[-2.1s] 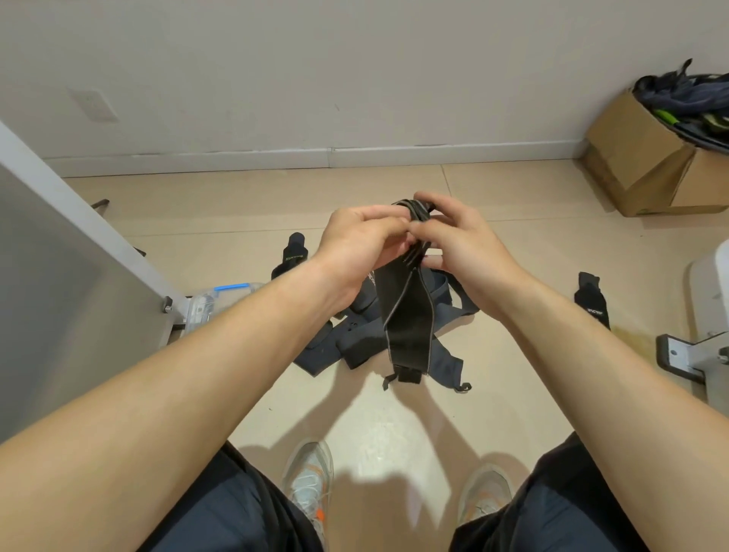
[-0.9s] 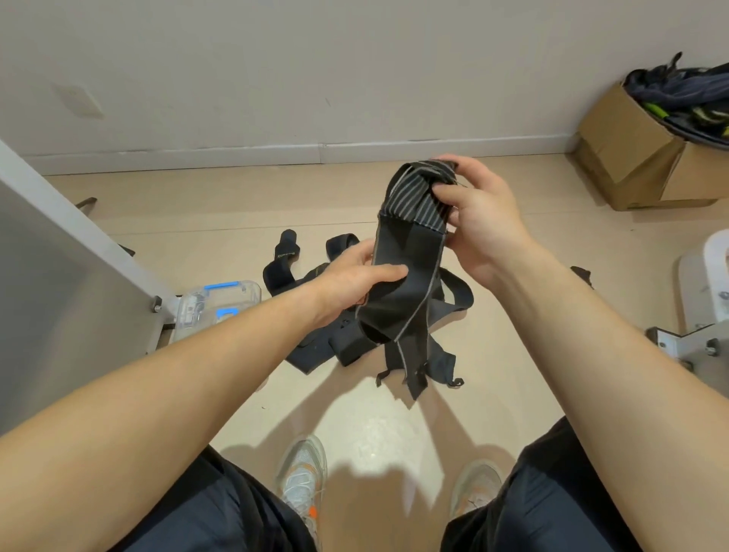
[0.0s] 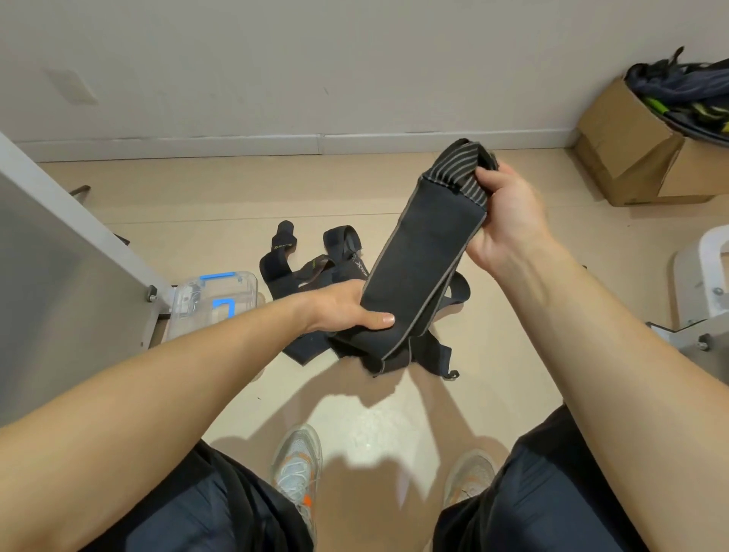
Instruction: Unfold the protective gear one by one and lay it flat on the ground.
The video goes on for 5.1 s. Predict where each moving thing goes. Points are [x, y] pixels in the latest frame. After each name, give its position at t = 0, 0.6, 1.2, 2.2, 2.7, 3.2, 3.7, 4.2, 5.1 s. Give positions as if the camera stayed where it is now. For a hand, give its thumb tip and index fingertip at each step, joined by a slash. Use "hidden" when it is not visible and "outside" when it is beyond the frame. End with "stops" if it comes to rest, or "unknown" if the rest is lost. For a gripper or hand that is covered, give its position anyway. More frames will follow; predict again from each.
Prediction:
black wrist wrap with grey stripes: [419, 256] [391, 275] [394, 259] [451, 252] [428, 253] [431, 238] [408, 231] [397, 233] [445, 265]
black wrist wrap with grey stripes: [424, 279] [346, 263] [348, 249] [353, 257] [359, 275] [379, 270] [370, 261] [366, 269] [336, 270]
left hand: [397, 320]/[400, 308] [362, 226]/[367, 229] [333, 199]/[304, 194] [330, 220]/[340, 234] [366, 198]/[385, 217] [380, 215]/[392, 219] [360, 194]/[373, 199] [349, 201]/[366, 210] [340, 183]/[351, 184]
right hand: [469, 182]/[458, 159] [390, 215]/[390, 242] [380, 237]/[389, 223] [451, 208]/[452, 215] [412, 239]/[426, 234] [439, 207]/[430, 209] [412, 229]/[391, 189] [401, 220]/[387, 214] [446, 190]/[443, 191]

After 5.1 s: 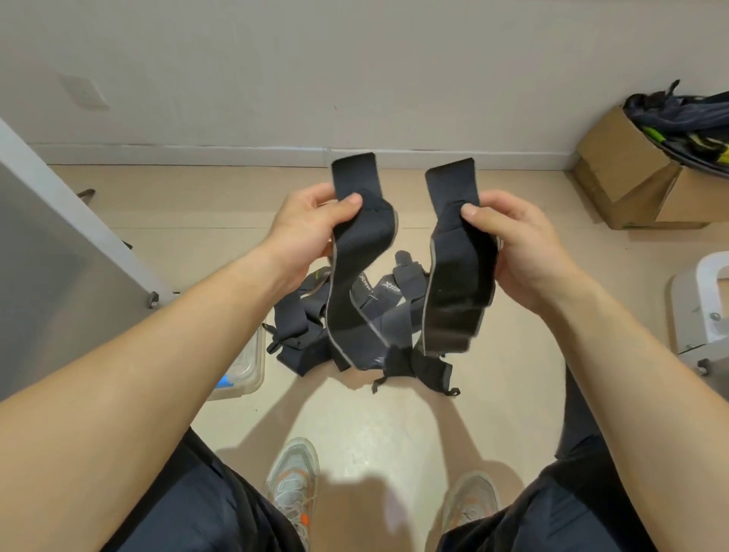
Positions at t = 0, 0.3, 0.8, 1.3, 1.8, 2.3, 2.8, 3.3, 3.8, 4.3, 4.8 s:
black wrist wrap with grey stripes: [458, 285] [416, 302] [428, 293] [425, 297] [417, 294] [420, 275] [466, 232] [528, 332] [540, 327] [549, 346] [542, 327]
black wrist wrap with grey stripes: [349, 285] [375, 296] [398, 304] [392, 319] [391, 311] [403, 298] [463, 240] [521, 334] [532, 326] [536, 346] hidden
left hand: [356, 200]/[367, 201] [390, 211]/[408, 215] [400, 216]/[422, 215] [403, 218]/[426, 223] [403, 213]/[414, 210] [428, 196]/[422, 184] [432, 148]/[416, 146] [497, 259]/[494, 262] [537, 262]/[535, 268] [528, 330]/[528, 327] [482, 346]/[475, 342]
right hand: [461, 211]/[458, 212] [426, 224]/[425, 218] [426, 213]/[424, 222] [423, 215]/[424, 227] [425, 203]/[409, 230] [430, 222]/[420, 219] [511, 266]/[508, 284] [547, 373]/[541, 383] [535, 391]/[528, 394] [549, 405]/[549, 402] [523, 382]/[531, 379]

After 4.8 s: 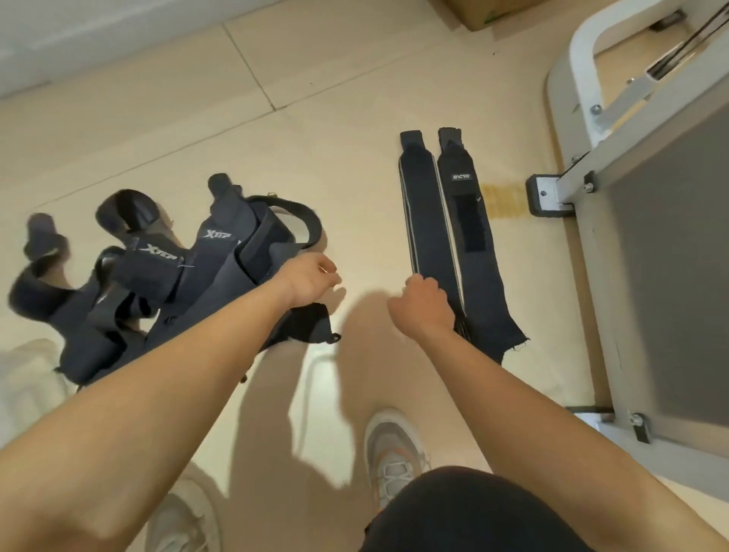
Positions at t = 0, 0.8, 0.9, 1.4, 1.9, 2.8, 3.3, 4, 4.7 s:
black XUEYING wrist wrap: [260, 256] [239, 257] [235, 266] [214, 280] [207, 287] [45, 286] outside outside [58, 480]
left hand: [339, 275]/[333, 271] [242, 286]/[218, 262] [238, 286]/[222, 268] [180, 258]/[225, 276] [197, 274]/[199, 261] outside/[35, 212] outside outside outside/[7, 366]
right hand: [400, 298]/[412, 285] [237, 266]/[253, 268] [232, 269]/[245, 268] [213, 271]/[205, 272] [257, 278]/[239, 260] outside/[1, 183] outside outside [16, 366]/outside

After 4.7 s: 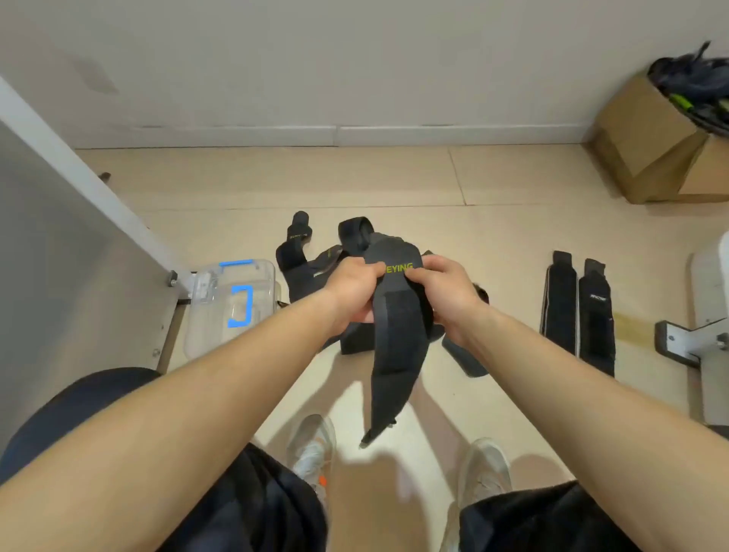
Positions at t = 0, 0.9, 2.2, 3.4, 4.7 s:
black XUEYING wrist wrap: [399, 330] [362, 288] [454, 286] [457, 277] [442, 288]
black XUEYING wrist wrap: [294, 264] [301, 270] [352, 277] [453, 286] [440, 298]
left hand: [382, 266]/[386, 273] [297, 235]/[289, 233] [348, 246]/[366, 222] [439, 208]/[462, 200] [444, 221]/[452, 218]
right hand: [408, 273]/[404, 274] [365, 257]/[363, 253] [462, 221]/[450, 210] [488, 212]/[479, 210] [463, 218]/[463, 222]

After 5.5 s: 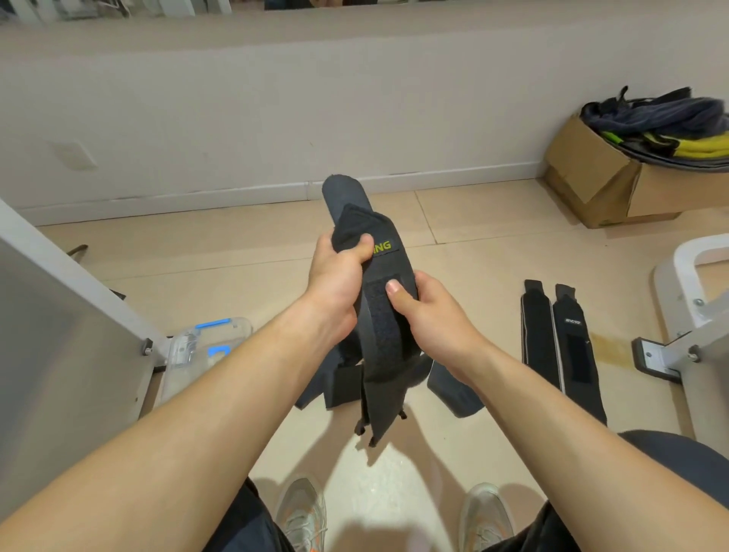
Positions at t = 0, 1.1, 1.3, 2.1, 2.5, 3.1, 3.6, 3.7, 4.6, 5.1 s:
black XUEYING wrist wrap: [385, 313] [520, 340] [543, 321] [516, 265] [529, 283] [523, 318] [494, 372] stops
black XUEYING wrist wrap: [379, 324] [454, 345] [477, 345] [498, 330] [503, 330] hidden hidden hidden hidden hidden
black XUEYING wrist wrap: [453, 393] [453, 393] [453, 393] [453, 393] [453, 393] [453, 393] [453, 393] [453, 393] [442, 365] [437, 311]
dark XTEP wrist wrap: [361, 371] [361, 371] [361, 371] [361, 371] [361, 371] [361, 371] [361, 371] [408, 344] [377, 336] [340, 378]
left hand: [370, 236]/[360, 232] [428, 237]/[420, 238] [453, 249]/[441, 252] [494, 282]/[486, 269] [485, 325]/[486, 319] [465, 407]/[474, 384] [443, 377]/[445, 368] [430, 367]/[432, 360] [350, 348]/[344, 352] [412, 273]/[422, 289]
right hand: [386, 277]/[377, 281] [472, 396]/[465, 405] [503, 388]/[493, 401] [510, 363]/[508, 365] [517, 373]/[507, 355] [507, 406]/[511, 381] [490, 392]/[490, 382] [478, 384]/[477, 374] [460, 312]/[456, 311] [452, 273]/[443, 273]

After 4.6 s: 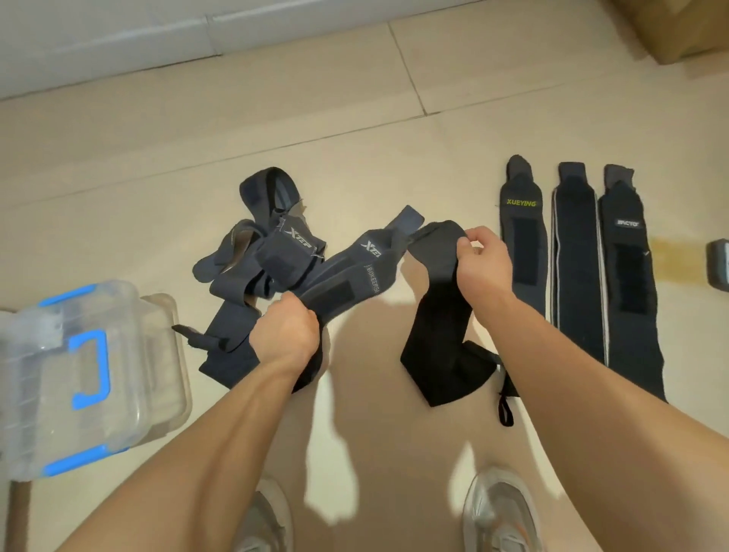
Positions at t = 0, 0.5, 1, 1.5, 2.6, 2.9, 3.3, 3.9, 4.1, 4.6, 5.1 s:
black XUEYING wrist wrap: [439, 313] [434, 266] [320, 292] [250, 301] [343, 416] [316, 447] [340, 388] [329, 549] [339, 503] [313, 375] [317, 348]
left hand: [299, 307]/[292, 311] [375, 195]/[400, 226] outside outside unknown
right hand: [468, 238]/[461, 235] [466, 184]/[445, 185] [340, 385]/[311, 336] [353, 435]/[310, 324] unknown

